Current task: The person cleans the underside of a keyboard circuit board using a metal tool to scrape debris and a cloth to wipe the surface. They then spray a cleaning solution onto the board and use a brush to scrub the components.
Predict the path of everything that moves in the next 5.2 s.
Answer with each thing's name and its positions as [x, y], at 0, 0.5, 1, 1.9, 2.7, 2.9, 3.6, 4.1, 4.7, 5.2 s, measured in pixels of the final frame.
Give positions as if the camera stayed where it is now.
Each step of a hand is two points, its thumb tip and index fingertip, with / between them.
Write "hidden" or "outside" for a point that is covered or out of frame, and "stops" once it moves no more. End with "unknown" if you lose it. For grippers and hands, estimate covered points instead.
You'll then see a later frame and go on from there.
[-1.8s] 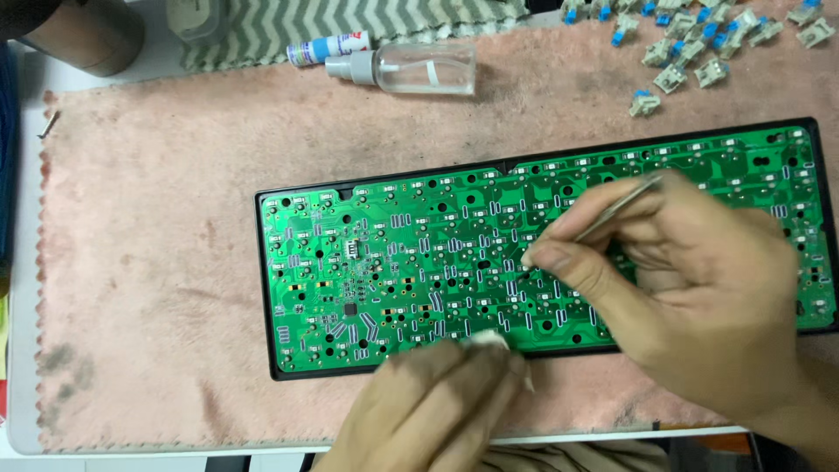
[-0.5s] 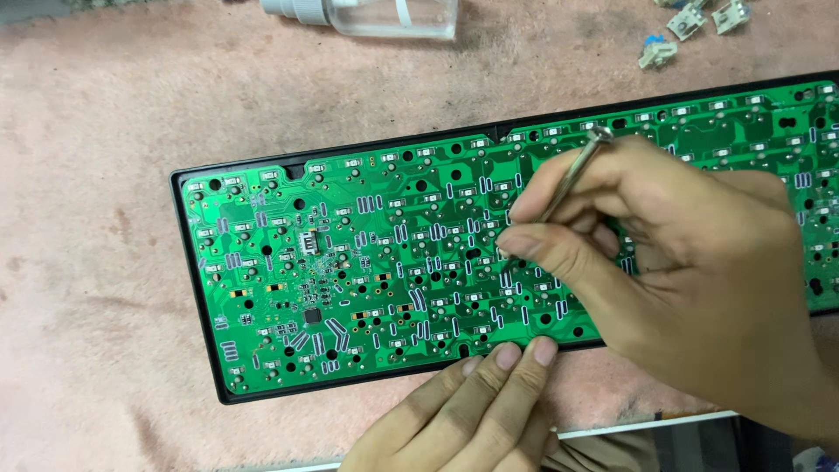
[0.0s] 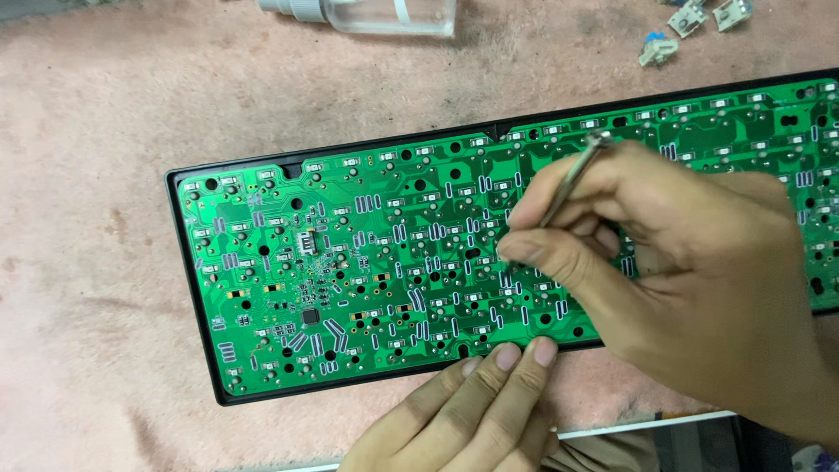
thin metal precision screwdriver: [552, 205] [549, 200] [552, 199] [550, 198] [552, 209] [551, 208] [551, 212] [558, 238] [548, 253] [549, 249]
right hand: [504, 231]/[526, 236] [508, 235]/[525, 229] [509, 230]/[528, 225] [507, 227]/[527, 226] [515, 236]/[527, 233] [514, 234]/[531, 236] [514, 239]/[532, 242] [517, 268]/[540, 277] [518, 280]/[531, 285] [517, 278]/[535, 281]

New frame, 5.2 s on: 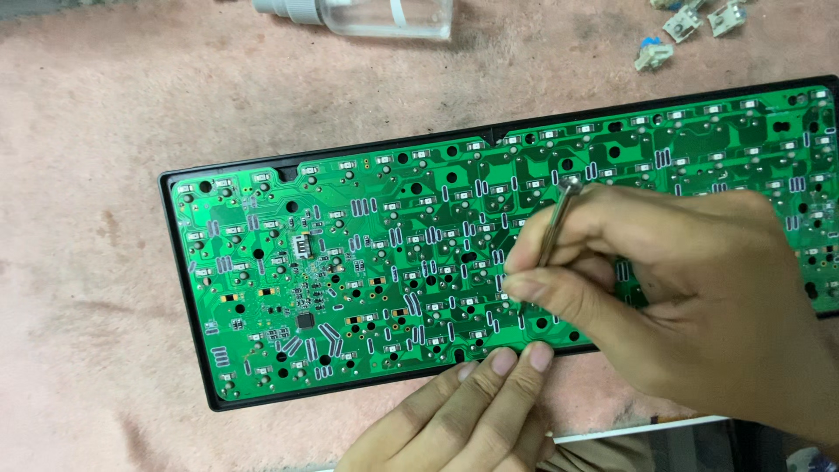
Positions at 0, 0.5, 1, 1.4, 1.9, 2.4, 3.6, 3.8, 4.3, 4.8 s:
green keyboard circuit board in black case: [530, 243] [530, 243] [530, 243] [530, 243] [530, 243] [530, 243] [578, 210] [557, 225] [459, 228] [459, 228]
thin metal precision screwdriver: [545, 252] [676, 177] [716, 175] [591, 252] [561, 260] [556, 265] hidden hidden outside [558, 113]
crumpled dirty white tissue: hidden [423, 293] [539, 310] [506, 391] [482, 366] [404, 378] [216, 269] [70, 345] [102, 466] [251, 271]
left hand: [556, 432]/[544, 399] [495, 337]/[485, 318] [529, 416]/[543, 313] [535, 459]/[514, 436] [489, 463]/[504, 409] [440, 424]/[405, 415] [169, 313]/[223, 223] outside/[172, 338] outside/[180, 429] [367, 413]/[203, 317]
right hand: [513, 281]/[532, 284] [610, 217]/[633, 195] [650, 217]/[672, 188] [552, 297]/[563, 296] [528, 297]/[549, 292] [524, 308]/[540, 313] outside outside outside [523, 174]/[534, 148]

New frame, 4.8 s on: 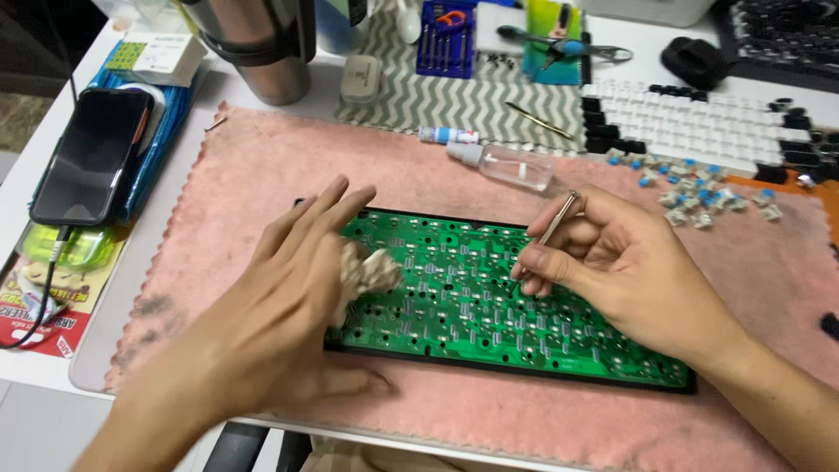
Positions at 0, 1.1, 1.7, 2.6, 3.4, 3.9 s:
thin metal precision screwdriver: [545, 237] [524, 250] [546, 242] [521, 257] [522, 248] [518, 263]
crumpled dirty white tissue: [364, 275] [364, 244] [358, 250] [361, 247] [392, 254] [414, 244]
left hand: [389, 402]/[339, 287] [391, 369]/[390, 209] [393, 364]/[370, 243] [391, 366]/[389, 212] [431, 367]/[385, 237] [455, 355]/[416, 215]
right hand: [524, 263]/[532, 252] [507, 279]/[514, 261] [522, 269]/[535, 253] [498, 292]/[511, 263] [496, 277]/[513, 250] [505, 286]/[510, 262]

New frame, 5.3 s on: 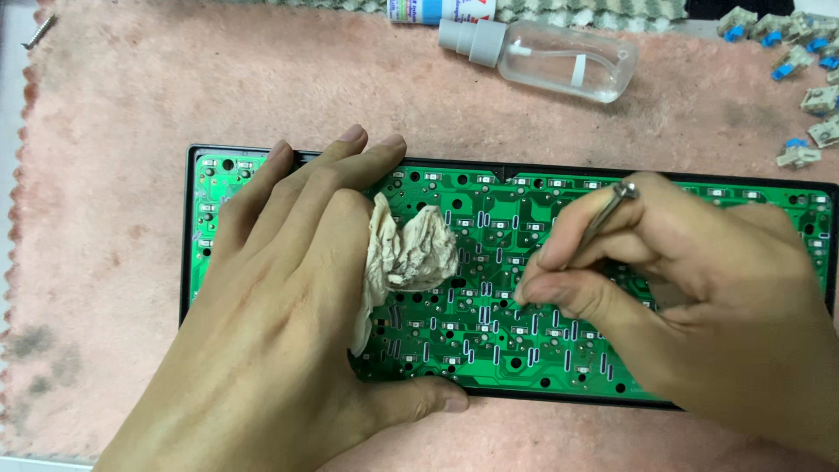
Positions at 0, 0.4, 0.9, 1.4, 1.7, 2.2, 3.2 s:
thin metal precision screwdriver: [577, 249] [576, 251] [568, 248] [595, 252] [590, 260] [595, 251] [594, 248]
left hand: [485, 412]/[399, 214] [483, 415]/[403, 211] [476, 413]/[403, 211] [482, 415]/[406, 204] [477, 420]/[392, 230] [480, 420]/[394, 229] [478, 414]/[399, 215]
right hand: [530, 286]/[559, 280] [530, 289]/[557, 279] [532, 283]/[547, 270] [549, 289]/[567, 276] [546, 289]/[562, 282] [543, 287]/[568, 278] [546, 280]/[568, 277]

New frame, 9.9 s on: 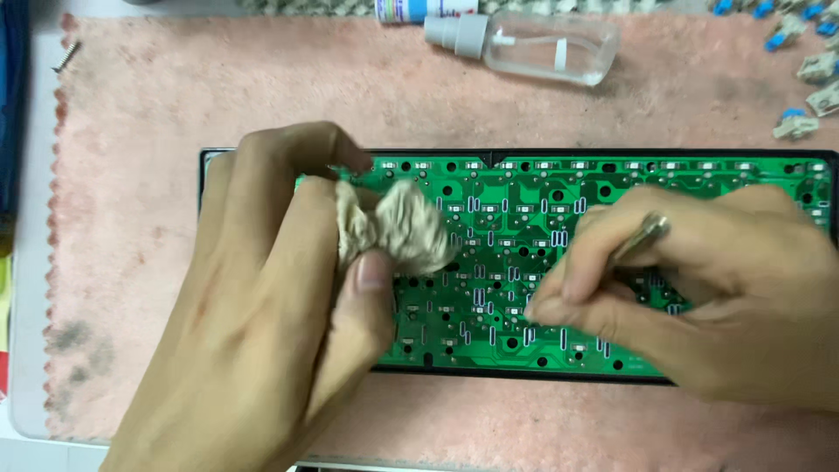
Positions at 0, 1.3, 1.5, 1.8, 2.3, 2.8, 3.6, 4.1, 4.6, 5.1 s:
thin metal precision screwdriver: [600, 273] outside outside outside [621, 223] [619, 229] [616, 224] [610, 237] [616, 221] [613, 235]
crumpled dirty white tissue: [393, 229] [549, 373] outside [494, 444] [439, 398] [409, 407] [457, 431] [479, 429] [505, 427] [540, 424]
left hand: [384, 269]/[358, 241] [509, 444]/[534, 396] outside/[501, 465] outside [443, 395]/[456, 395] [486, 419]/[472, 320] [501, 461]/[489, 369] [505, 438]/[524, 384] [531, 442]/[536, 410] [521, 451]/[547, 416]
right hand: [537, 309]/[569, 298] outside outside [792, 383]/outside [574, 271]/[596, 238] [559, 279]/[584, 255] [558, 267]/[580, 250] [556, 272]/[576, 254] [554, 266]/[573, 251] [557, 269]/[580, 253]

